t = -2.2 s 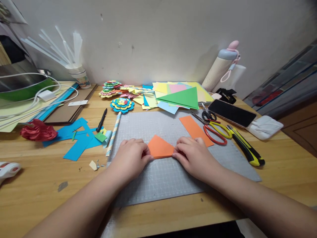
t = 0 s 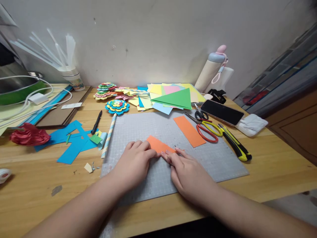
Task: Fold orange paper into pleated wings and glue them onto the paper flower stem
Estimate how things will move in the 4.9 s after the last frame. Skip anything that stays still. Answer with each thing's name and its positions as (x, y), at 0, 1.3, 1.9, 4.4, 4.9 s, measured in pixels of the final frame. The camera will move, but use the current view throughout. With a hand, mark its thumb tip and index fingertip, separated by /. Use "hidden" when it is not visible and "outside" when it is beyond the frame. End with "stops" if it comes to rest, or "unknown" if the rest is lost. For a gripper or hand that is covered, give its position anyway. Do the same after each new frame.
left hand: (153, 156)/(158, 158) (150, 174)/(150, 157) (132, 177)/(133, 160) (148, 152)/(152, 152) (148, 152)/(153, 153)
right hand: (175, 169)/(162, 158) (191, 161)/(185, 162) (191, 161)/(184, 161) unknown

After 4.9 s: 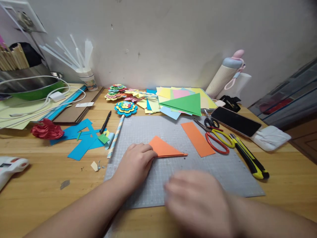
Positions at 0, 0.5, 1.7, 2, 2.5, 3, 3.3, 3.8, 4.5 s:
left hand: (153, 156)/(158, 158) (154, 160)/(157, 162) (157, 159)/(154, 163) (152, 161)/(150, 165) (148, 159)/(147, 164) (142, 162)/(141, 166) (143, 160)/(140, 164) (143, 162)/(135, 165) (142, 159)/(137, 163)
right hand: (176, 194)/(164, 189) (167, 158)/(165, 160) (164, 159)/(165, 161) (169, 160)/(171, 161) (171, 157)/(172, 160) (178, 157)/(180, 159) (178, 155)/(181, 159) (178, 156)/(184, 159) (177, 155)/(183, 158)

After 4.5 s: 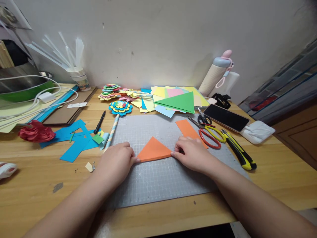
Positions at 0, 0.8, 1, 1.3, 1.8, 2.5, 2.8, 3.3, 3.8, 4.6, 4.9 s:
orange pleated paper triangle: (154, 151) (153, 150) (153, 150) (153, 149) (153, 149) (157, 147) (156, 148) (155, 148) (153, 150) (160, 144) (154, 136)
left hand: (138, 157)/(133, 162) (138, 157)/(131, 163) (138, 158)/(131, 163) (138, 158)/(131, 162) (139, 156)/(130, 162) (150, 150)/(152, 147) (149, 149)/(150, 145) (145, 150)/(146, 147) (129, 155)/(131, 150) (157, 151)/(158, 153) (158, 141)/(154, 137)
right hand: (172, 151)/(178, 154) (167, 181)/(153, 167) (167, 181)/(153, 166) (168, 180)/(152, 164) (167, 176)/(152, 161) (164, 174)/(151, 160) (174, 166)/(161, 157) (184, 162)/(171, 153) (187, 158)/(180, 160) (187, 137)/(180, 133) (176, 146)/(176, 138)

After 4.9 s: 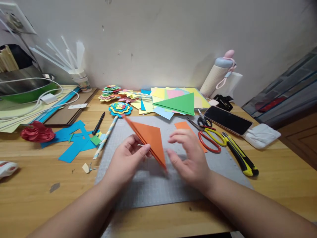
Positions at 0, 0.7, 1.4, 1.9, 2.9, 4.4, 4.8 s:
orange pleated paper triangle: (149, 139) (154, 146) (152, 149) stops
left hand: (152, 145)/(149, 140) (151, 153)/(152, 153) (150, 160)/(150, 162) (150, 157)/(149, 161) (142, 159)/(138, 162) (142, 157)/(134, 157) (142, 156)/(134, 157)
right hand: (171, 151)/(170, 142) (163, 149)/(162, 151) (158, 158)/(159, 159) (158, 156)/(158, 159) (166, 154)/(170, 158) (169, 156)/(161, 152) (158, 181)/(148, 166)

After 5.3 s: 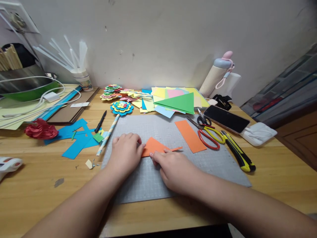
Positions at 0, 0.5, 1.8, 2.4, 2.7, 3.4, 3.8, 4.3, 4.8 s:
orange pleated paper triangle: (153, 147) (154, 147) (153, 149) (153, 131) (148, 143) (157, 146) (156, 149) stops
left hand: (144, 146)/(141, 146) (146, 146)/(146, 147) (129, 149)/(133, 151) (151, 141)/(151, 139) (158, 145)/(159, 146) (153, 151)/(153, 153) (155, 157)/(153, 161) (151, 160)/(150, 161) (150, 156)/(150, 160)
right hand: (165, 167)/(156, 165) (169, 164)/(161, 162) (188, 156)/(182, 157) (193, 131)/(188, 123) (162, 156)/(159, 151) (163, 150)/(163, 154) (161, 157)/(162, 160) (162, 157)/(163, 160) (162, 155)/(161, 158)

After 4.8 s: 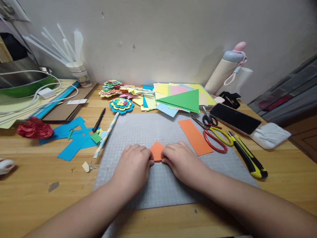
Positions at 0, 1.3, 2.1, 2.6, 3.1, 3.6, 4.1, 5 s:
left hand: (151, 160)/(152, 164) (145, 163)/(137, 164) (151, 163)/(147, 164) (153, 165)/(151, 168) (152, 163)/(150, 167) (152, 164)/(148, 163) (155, 156)/(151, 158) (154, 157)/(154, 161)
right hand: (164, 158)/(164, 162) (177, 157)/(180, 160) (172, 158)/(178, 158) (164, 163)/(164, 164) (164, 162)/(166, 163) (163, 161)/(169, 159) (162, 161)/(169, 159) (184, 179)/(166, 160)

